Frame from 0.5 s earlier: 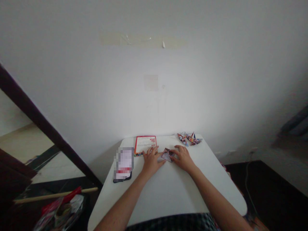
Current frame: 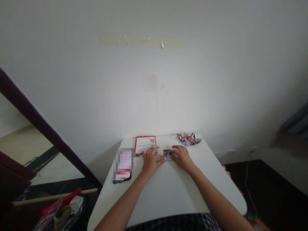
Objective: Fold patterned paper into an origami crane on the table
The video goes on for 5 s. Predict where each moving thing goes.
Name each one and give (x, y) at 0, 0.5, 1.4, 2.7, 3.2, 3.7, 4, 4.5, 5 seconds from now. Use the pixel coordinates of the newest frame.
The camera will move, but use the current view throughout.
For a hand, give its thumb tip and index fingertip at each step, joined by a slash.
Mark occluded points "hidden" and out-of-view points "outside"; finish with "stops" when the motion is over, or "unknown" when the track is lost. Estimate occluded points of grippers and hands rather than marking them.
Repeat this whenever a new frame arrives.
right hand: (172, 157)/(169, 152) (169, 160)/(169, 158) (169, 158)/(168, 159) (169, 157)/(171, 157) (169, 156)/(171, 156) (169, 157)/(169, 155) (169, 156)/(170, 155) (169, 155)/(169, 154) (169, 154)/(168, 153)

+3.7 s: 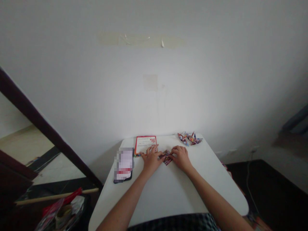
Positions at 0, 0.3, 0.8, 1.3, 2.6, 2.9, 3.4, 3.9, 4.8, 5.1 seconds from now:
right hand: (170, 156)/(170, 155) (170, 156)/(170, 155) (170, 155)/(169, 153) (169, 154)/(169, 153) (169, 153)/(168, 152) (171, 152)/(170, 148) (172, 157)/(170, 155) (173, 157)/(171, 156) (174, 154)/(172, 153) (173, 153)/(173, 152)

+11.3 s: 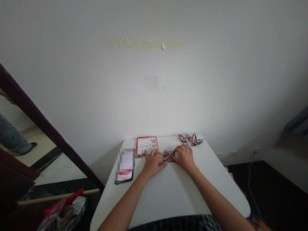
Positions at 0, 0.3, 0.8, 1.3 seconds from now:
right hand: (173, 156)/(174, 153) (172, 159)/(174, 152) (170, 161)/(174, 153) (173, 155)/(174, 153)

